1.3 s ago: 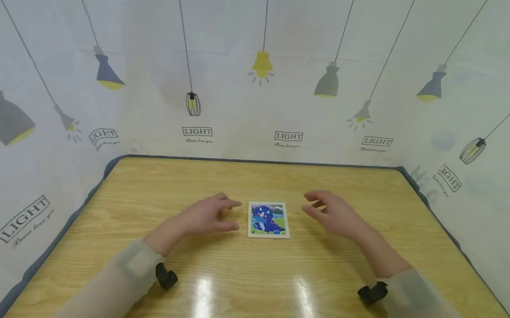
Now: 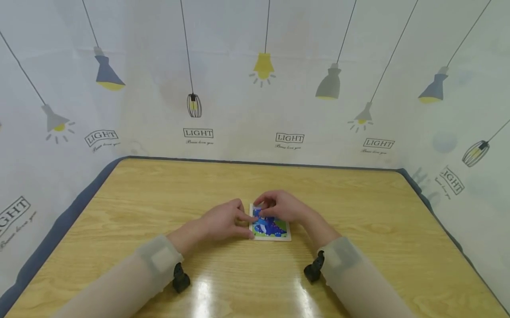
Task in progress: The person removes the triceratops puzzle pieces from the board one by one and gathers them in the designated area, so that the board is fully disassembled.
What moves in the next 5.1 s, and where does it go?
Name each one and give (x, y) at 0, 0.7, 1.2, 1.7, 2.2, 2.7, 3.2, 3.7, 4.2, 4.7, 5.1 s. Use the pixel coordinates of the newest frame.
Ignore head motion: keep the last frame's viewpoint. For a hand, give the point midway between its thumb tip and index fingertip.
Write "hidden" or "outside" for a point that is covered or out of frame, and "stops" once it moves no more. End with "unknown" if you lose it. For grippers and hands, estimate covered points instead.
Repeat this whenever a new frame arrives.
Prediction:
blue and lilac corner puzzle piece: (257, 212) (257, 212) (257, 212) (257, 212) (257, 212) (257, 212) (257, 212) (258, 211) (258, 211) (274, 204) (302, 196)
right hand: (258, 207) (257, 208) (257, 207) (257, 207) (256, 207) (257, 208) (257, 207) (257, 206) (257, 208) (274, 197) (300, 192)

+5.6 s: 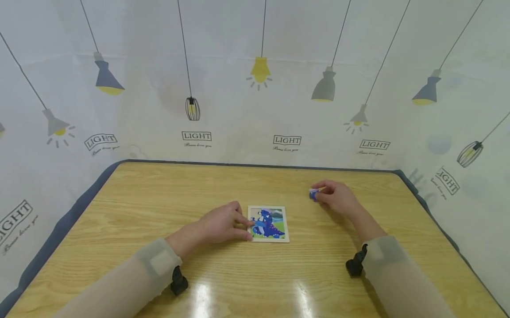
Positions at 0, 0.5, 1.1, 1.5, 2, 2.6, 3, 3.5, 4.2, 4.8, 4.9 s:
right hand: (311, 189) (311, 187) (310, 187) (311, 186) (305, 185) (265, 209) (263, 213) (263, 212) stops

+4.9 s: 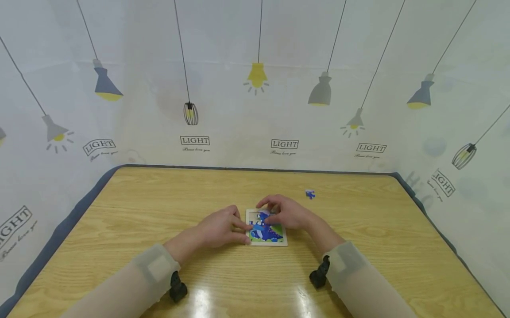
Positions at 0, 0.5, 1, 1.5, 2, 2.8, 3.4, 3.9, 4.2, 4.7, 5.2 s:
blue and white edge puzzle piece: (264, 216) (264, 217) (267, 209) (299, 200) (330, 199) (330, 194) stops
right hand: (262, 213) (263, 214) (269, 205) (300, 194) (330, 192) (331, 188) (329, 190) (330, 190) (330, 189) (319, 188) (278, 212)

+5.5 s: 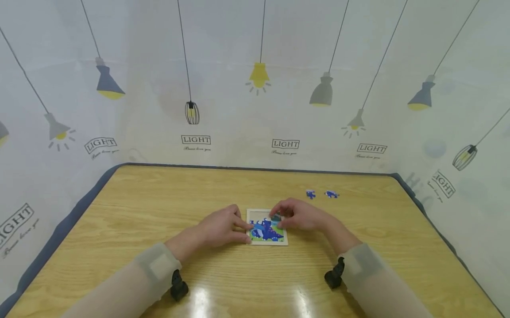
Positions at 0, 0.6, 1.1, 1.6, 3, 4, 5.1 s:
corner puzzle piece with dark green hill and cloud: (277, 217) (276, 218) (276, 219) (289, 209) (348, 196) stops
right hand: (273, 218) (274, 218) (274, 217) (286, 208) (345, 192) (346, 192) (277, 207)

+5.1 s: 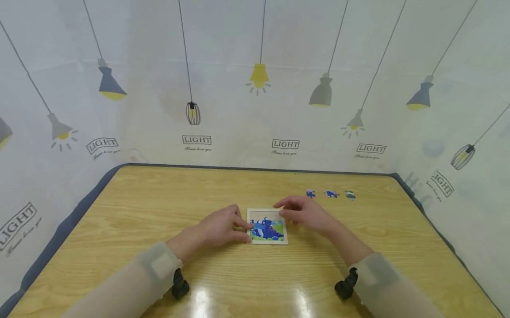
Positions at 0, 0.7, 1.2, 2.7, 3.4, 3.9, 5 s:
light blue edge puzzle piece: (257, 226) (257, 226) (256, 225) (274, 212) (313, 208) (314, 209) hidden
right hand: (277, 207) (260, 220) (260, 222) (278, 206) (312, 203) (312, 207) (287, 211)

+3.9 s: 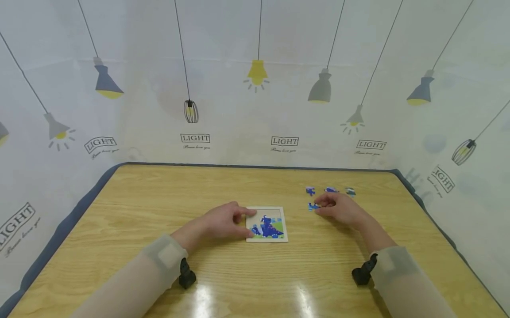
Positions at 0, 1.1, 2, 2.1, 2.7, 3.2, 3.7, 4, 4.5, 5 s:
dark blue puzzle piece: (266, 223) (266, 223) (266, 223) (266, 223) (267, 223) (268, 222) (270, 218) (292, 209) (332, 208) (336, 207)
right hand: (312, 204) (287, 209) (266, 218) (266, 218) (267, 217) (269, 215) (272, 209) (293, 203) (329, 202) (333, 202)

